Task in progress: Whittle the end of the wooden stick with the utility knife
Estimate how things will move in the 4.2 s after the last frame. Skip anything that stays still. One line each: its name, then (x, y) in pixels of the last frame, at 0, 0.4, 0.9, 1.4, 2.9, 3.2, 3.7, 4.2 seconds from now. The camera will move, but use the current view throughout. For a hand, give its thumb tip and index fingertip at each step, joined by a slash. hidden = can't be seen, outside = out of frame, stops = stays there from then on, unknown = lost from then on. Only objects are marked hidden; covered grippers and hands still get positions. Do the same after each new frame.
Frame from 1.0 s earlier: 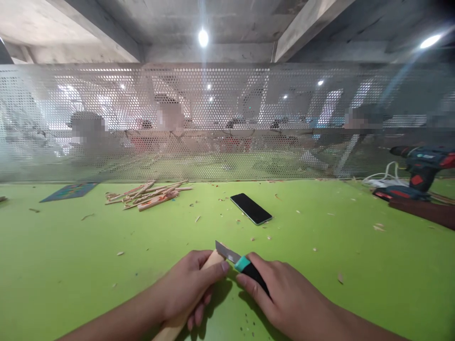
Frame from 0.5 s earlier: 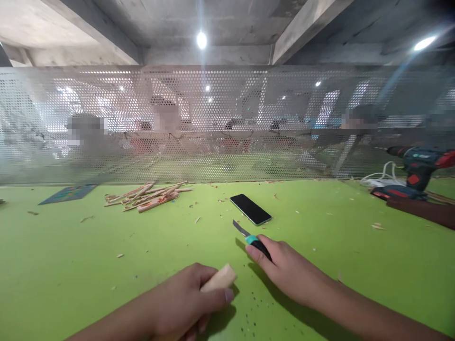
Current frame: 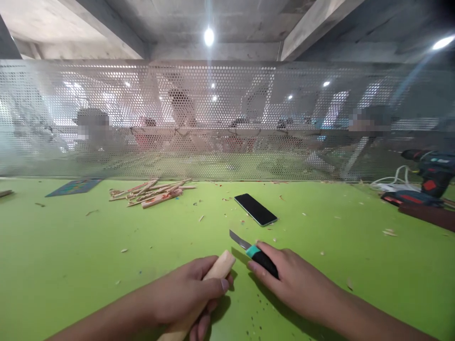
pale wooden stick: (199, 297) (194, 301) (195, 305) (191, 308) (211, 282) (213, 279) (197, 306) (192, 312)
black and teal utility knife: (254, 252) (252, 253) (253, 254) (251, 257) (248, 278) (248, 278) (251, 262) (249, 269)
left hand: (236, 289)/(227, 289) (227, 257)/(221, 287) (230, 267)/(223, 284) (231, 258)/(232, 286) (242, 275)/(227, 299) (240, 270)/(225, 296) (239, 270)/(218, 297) (237, 272)/(220, 297)
right hand: (250, 262)/(255, 264) (248, 263)/(254, 266) (247, 263)/(253, 268) (245, 267)/(254, 276) (242, 293)/(250, 297) (242, 291)/(249, 296) (246, 270)/(255, 282) (243, 278)/(258, 289)

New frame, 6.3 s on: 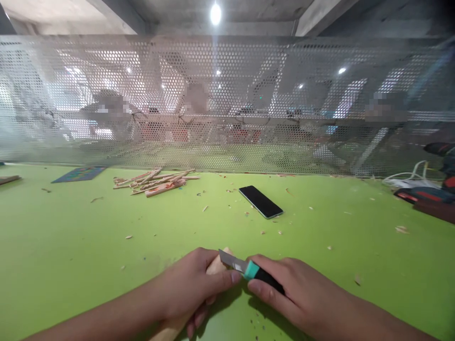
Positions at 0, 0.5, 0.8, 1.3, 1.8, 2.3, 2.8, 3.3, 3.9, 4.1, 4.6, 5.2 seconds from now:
pale wooden stick: (195, 298) (197, 296) (199, 295) (198, 295) (194, 300) (194, 301) (197, 298) (196, 299) (194, 276) (194, 278) (203, 277) (214, 289)
black and teal utility knife: (252, 270) (253, 273) (255, 261) (252, 272) (253, 266) (253, 267) (253, 263) (252, 268) (254, 256) (253, 255) (254, 252) (258, 255)
left hand: (243, 275)/(225, 293) (245, 277)/(228, 296) (241, 262)/(225, 291) (245, 275)/(227, 292) (242, 269)/(221, 294) (244, 271)/(220, 298) (245, 284)/(225, 296) (245, 276)/(228, 296) (213, 221)/(221, 248) (212, 222)/(222, 241) (213, 224)/(231, 237) (216, 228)/(226, 221)
right hand: (247, 284)/(255, 291) (245, 286)/(253, 292) (248, 267)/(257, 281) (247, 286)/(257, 292) (248, 275)/(258, 286) (246, 277)/(257, 288) (248, 271)/(257, 283) (245, 280)/(257, 289) (247, 264)/(253, 260) (247, 265)/(253, 263) (249, 259)/(256, 265) (250, 264)/(248, 261)

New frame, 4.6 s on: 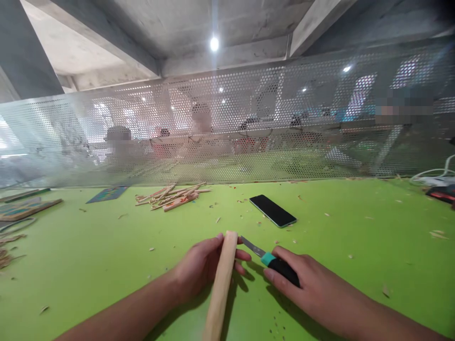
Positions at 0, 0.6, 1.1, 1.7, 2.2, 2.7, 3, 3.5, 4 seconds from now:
pale wooden stick: (222, 285) (232, 297) (241, 302) (250, 295) (238, 287) (241, 300) (242, 300) (236, 299) (236, 296)
black and teal utility knife: (269, 260) (273, 263) (288, 279) stops
left hand: (227, 234)/(245, 246) (230, 237)/(239, 230) (229, 239)/(237, 230) (226, 237)/(237, 231) (212, 226)/(218, 217) (219, 226)/(225, 221) (226, 234)/(232, 229) (224, 243)/(229, 239) (223, 234)/(229, 234)
right hand: (265, 268)/(273, 275) (265, 271)/(264, 270) (273, 270)/(273, 294) stops

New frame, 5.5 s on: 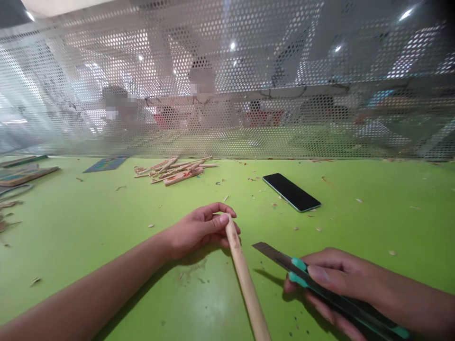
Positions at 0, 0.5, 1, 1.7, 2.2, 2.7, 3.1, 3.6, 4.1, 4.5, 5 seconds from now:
pale wooden stick: (245, 279) (258, 295) (254, 293) (249, 290) (248, 288) (245, 289) (247, 292) (243, 290) (247, 306) (248, 312) (254, 323)
black and teal utility knife: (316, 284) (306, 298) (295, 292) (297, 289) (292, 295) (313, 326) (289, 284) (274, 276) (273, 281) (286, 328) (275, 289)
left hand: (232, 216)/(234, 218) (251, 233)/(254, 238) (253, 233)/(251, 243) (251, 229)/(251, 241) (251, 230)/(251, 242) (246, 228)/(248, 238) (248, 232)/(253, 241) (249, 237)/(249, 245) (250, 241)/(245, 251) stops
right hand: (301, 267)/(293, 298) (290, 282)/(298, 307) (273, 282)/(296, 313) (277, 275)/(292, 309) (270, 287)/(303, 315) (286, 314)/outside (274, 274)/(278, 299) (269, 293)/(258, 276) (272, 300)/(253, 280) outside/(262, 323) (269, 301)/(248, 273)

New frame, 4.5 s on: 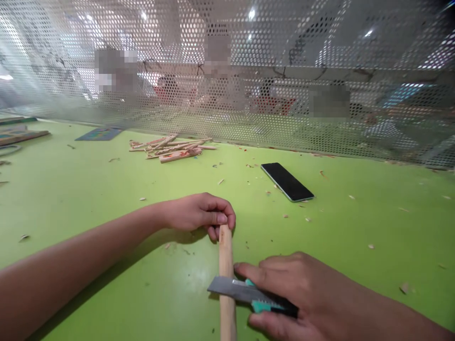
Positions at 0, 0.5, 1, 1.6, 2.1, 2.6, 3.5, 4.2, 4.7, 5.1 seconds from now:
pale wooden stick: (227, 282) (230, 292) (232, 300) (231, 298) (239, 299) (238, 305) (239, 306) (240, 308) (237, 308) (236, 301)
black and teal utility knife: (259, 297) (255, 265) (261, 296) (261, 296) (258, 265) (268, 300) (265, 268) (264, 269) (266, 280) (274, 311)
right hand: (254, 318)/(239, 292) (247, 275)/(232, 250) (257, 318)/(234, 286) (252, 311)/(234, 285) (254, 278)/(236, 253) (265, 320)/(258, 312) (263, 281)/(249, 268) (262, 282)/(242, 259) (269, 292)/(255, 283) (284, 328)/(280, 330)

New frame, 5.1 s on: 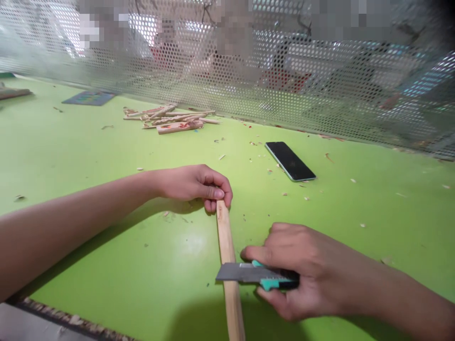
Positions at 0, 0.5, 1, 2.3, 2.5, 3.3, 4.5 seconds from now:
pale wooden stick: (229, 265) (230, 271) (230, 270) (229, 276) (231, 273) (230, 272) (237, 267)
black and teal utility knife: (264, 275) (255, 241) (259, 261) (256, 269) (254, 253) (257, 273) (256, 252)
right hand: (271, 288)/(267, 290) (253, 250)/(240, 238) (259, 272)/(241, 260) (256, 282)/(247, 276) (252, 267)/(241, 260) (260, 281)/(247, 276) (256, 267)/(240, 258)

